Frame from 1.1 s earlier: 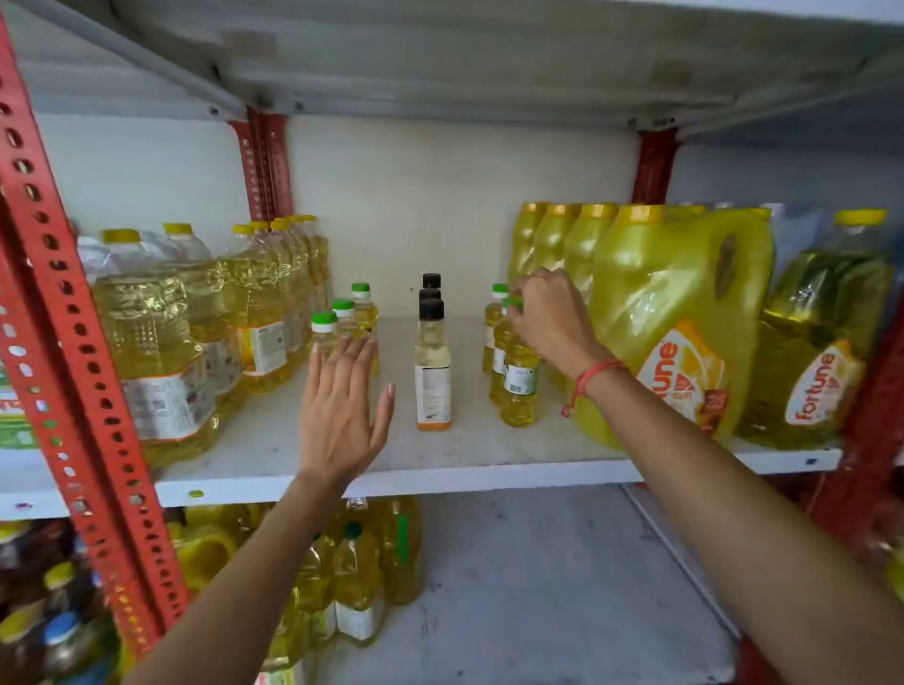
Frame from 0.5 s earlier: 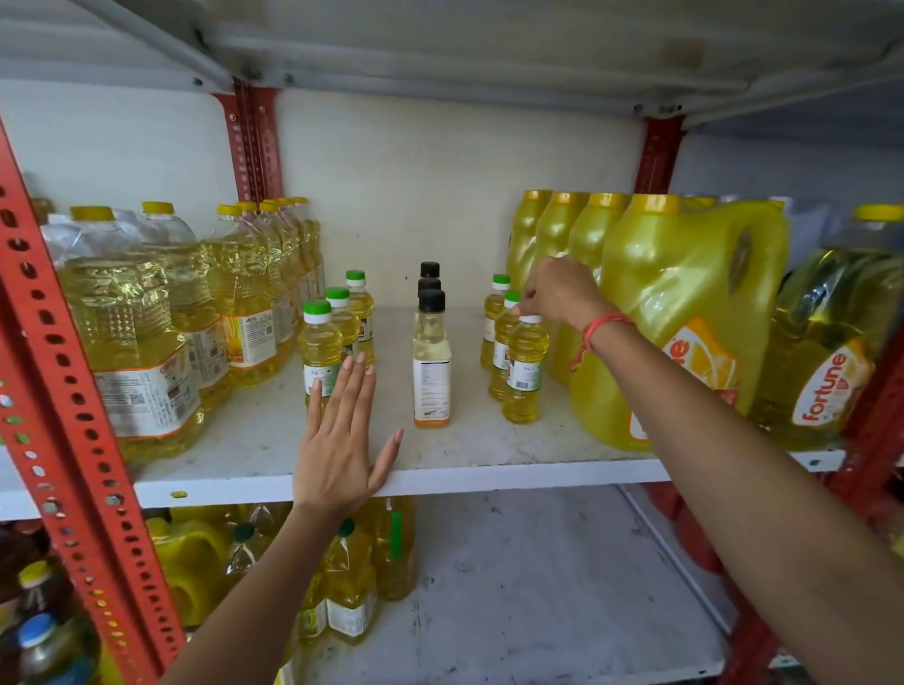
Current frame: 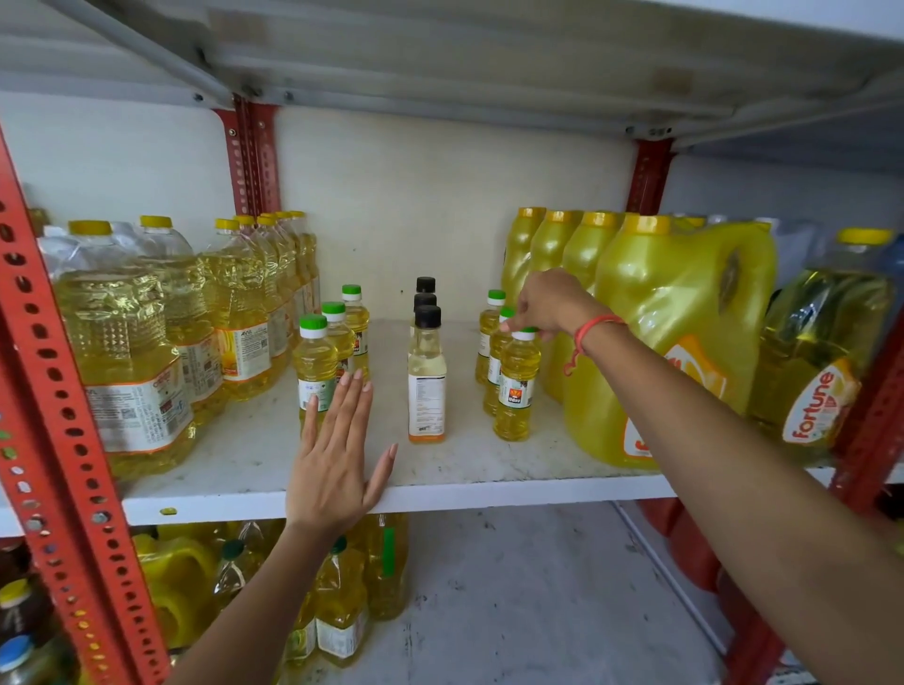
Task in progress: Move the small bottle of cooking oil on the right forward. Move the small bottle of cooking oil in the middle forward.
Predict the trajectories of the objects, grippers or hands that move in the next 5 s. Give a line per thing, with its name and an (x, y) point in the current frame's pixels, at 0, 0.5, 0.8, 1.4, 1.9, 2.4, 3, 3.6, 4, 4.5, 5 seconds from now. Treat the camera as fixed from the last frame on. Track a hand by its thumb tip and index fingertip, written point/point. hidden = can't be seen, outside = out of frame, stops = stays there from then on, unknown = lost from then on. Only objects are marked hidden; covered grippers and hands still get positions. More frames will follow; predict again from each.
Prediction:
small green-capped oil bottle: (517, 386) (519, 393) (517, 389) (543, 421) (542, 421) (528, 417) stops
small black-capped oil bottle: (427, 381) (427, 381) (427, 381) (427, 381) (427, 381) (426, 381) (426, 383) (423, 383) (430, 401) (435, 415) (436, 416)
right hand: (496, 329)/(524, 322) (501, 340)/(527, 334) (507, 344)/(519, 330) (535, 366)/(541, 348) (533, 369)/(538, 346) (398, 316)/(431, 310) (410, 324)/(424, 311) (409, 332)/(423, 313) (411, 346)/(429, 324) (411, 355)/(432, 332) (414, 357)/(433, 334)

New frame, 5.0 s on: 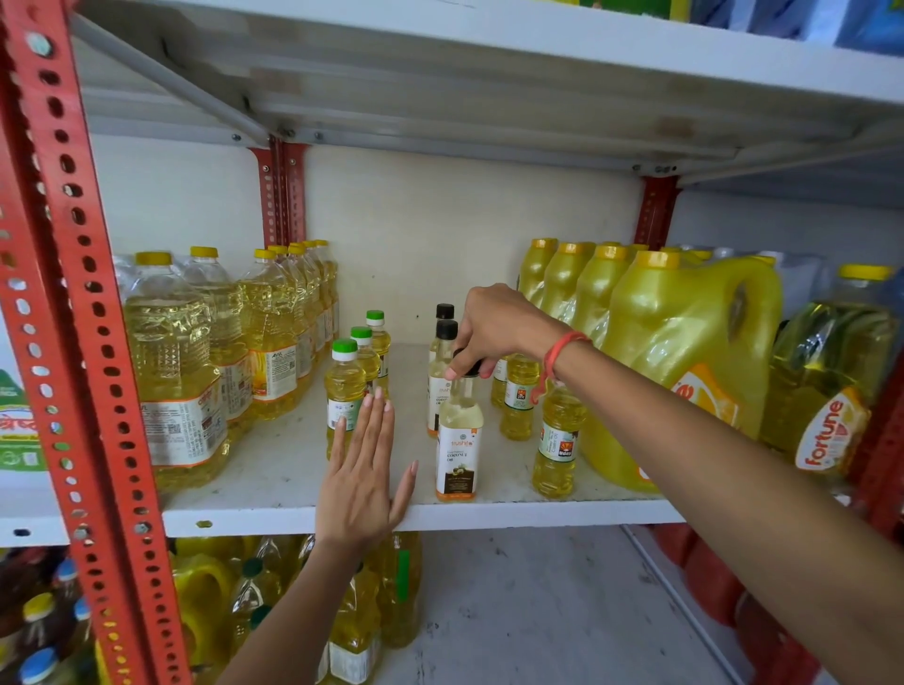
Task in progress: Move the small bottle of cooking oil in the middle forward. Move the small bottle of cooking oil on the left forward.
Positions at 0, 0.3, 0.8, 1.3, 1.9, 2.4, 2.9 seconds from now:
small green-capped oil bottle: (345, 398) (345, 398) (345, 398) (345, 407) (351, 408) (353, 410) (344, 434)
left hand: (413, 455)/(384, 402) (413, 453)/(383, 401) (310, 453)/(272, 397) (310, 454)/(272, 399) (309, 456)/(272, 400) (299, 456)/(271, 400) (288, 453)/(264, 401)
right hand: (442, 379)/(458, 358) (442, 381)/(458, 357) (346, 335)/(372, 328) (326, 352)/(342, 329) (340, 356)/(351, 340) (342, 363)/(354, 344) (331, 382)/(339, 366)

